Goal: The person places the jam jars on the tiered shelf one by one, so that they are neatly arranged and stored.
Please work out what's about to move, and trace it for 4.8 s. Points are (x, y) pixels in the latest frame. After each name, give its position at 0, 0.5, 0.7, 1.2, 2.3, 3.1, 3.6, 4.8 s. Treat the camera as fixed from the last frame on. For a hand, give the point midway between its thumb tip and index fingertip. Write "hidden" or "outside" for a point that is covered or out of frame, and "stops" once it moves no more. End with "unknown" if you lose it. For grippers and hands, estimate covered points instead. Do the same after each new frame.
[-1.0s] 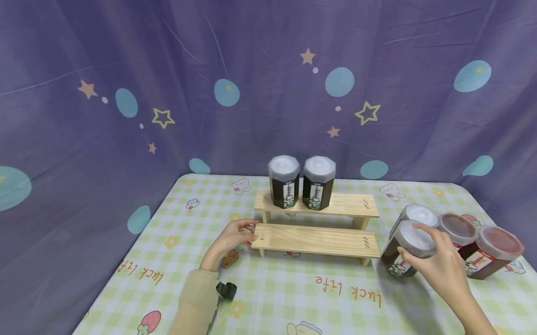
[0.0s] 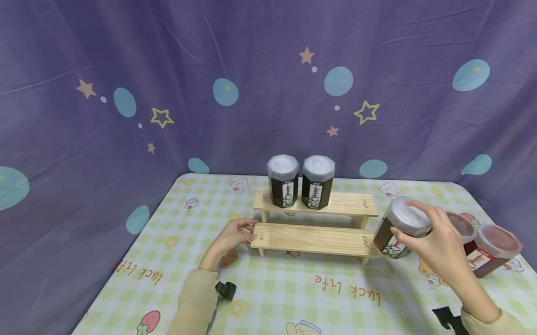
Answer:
dark jam jar with white lid and red label: (401, 229) (392, 218) (388, 214) (379, 205) (361, 189) (353, 184) stops
right hand: (394, 217) (385, 206) (381, 202) (371, 193) (352, 178) (343, 172) stops

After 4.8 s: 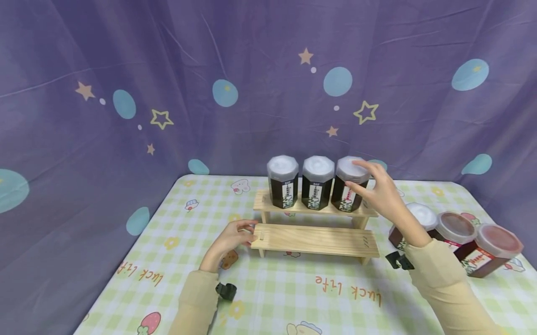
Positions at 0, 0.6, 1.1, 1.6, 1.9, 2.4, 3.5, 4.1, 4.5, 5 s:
right hand: (344, 173) (362, 176) (379, 182) (396, 192) (410, 197) (437, 207) (478, 228) (484, 232) (485, 237) (483, 236)

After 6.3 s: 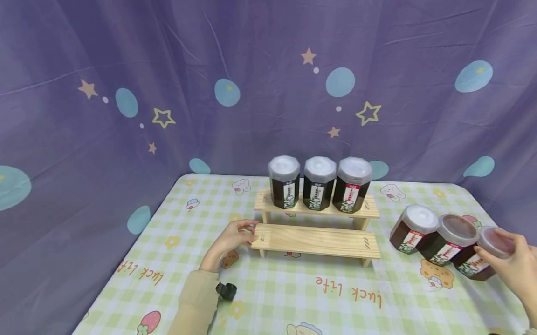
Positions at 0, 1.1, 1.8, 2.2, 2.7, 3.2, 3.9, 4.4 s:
amber jam jar with reddish lid: (487, 254) (487, 263) (470, 259) (442, 247) (407, 237) (378, 231) (345, 226) (324, 225)
right hand: (482, 239) (488, 245) (468, 244) (436, 235) (399, 225) (370, 219) (335, 215) (313, 215)

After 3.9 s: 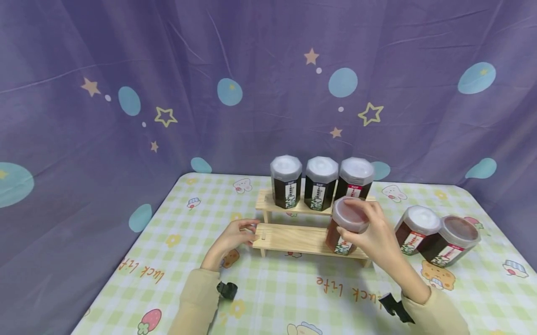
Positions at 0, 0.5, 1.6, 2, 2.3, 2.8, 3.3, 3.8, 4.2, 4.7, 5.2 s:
amber jam jar with reddish lid: (347, 226) (326, 225) (288, 222) (282, 222) stops
right hand: (337, 215) (314, 215) (276, 214) (270, 213) (268, 215) (269, 215) (276, 215) (293, 214) (307, 215) (329, 218) (358, 219)

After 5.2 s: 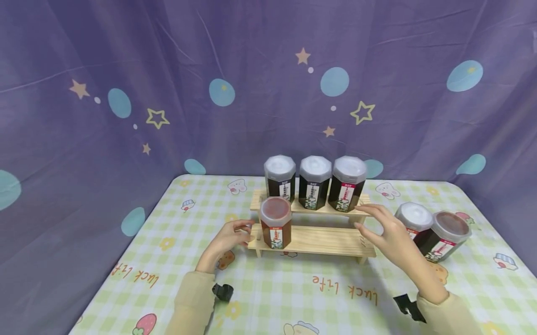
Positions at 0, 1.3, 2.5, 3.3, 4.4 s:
right hand: (352, 217) (411, 220) (438, 219) (435, 222) (436, 226)

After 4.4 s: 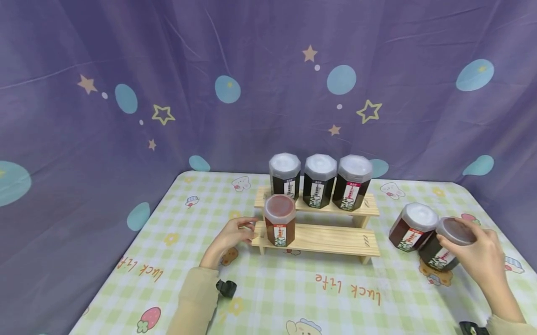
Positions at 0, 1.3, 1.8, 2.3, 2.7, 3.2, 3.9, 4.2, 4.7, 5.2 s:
dark jam jar with brown lid: (446, 245) (440, 246) (417, 240) (382, 229) (361, 226) (344, 223) (325, 222) (318, 222) stops
right hand: (441, 227) (432, 235) (407, 226) (371, 216) (350, 212) (331, 210) (311, 210) (304, 209) stops

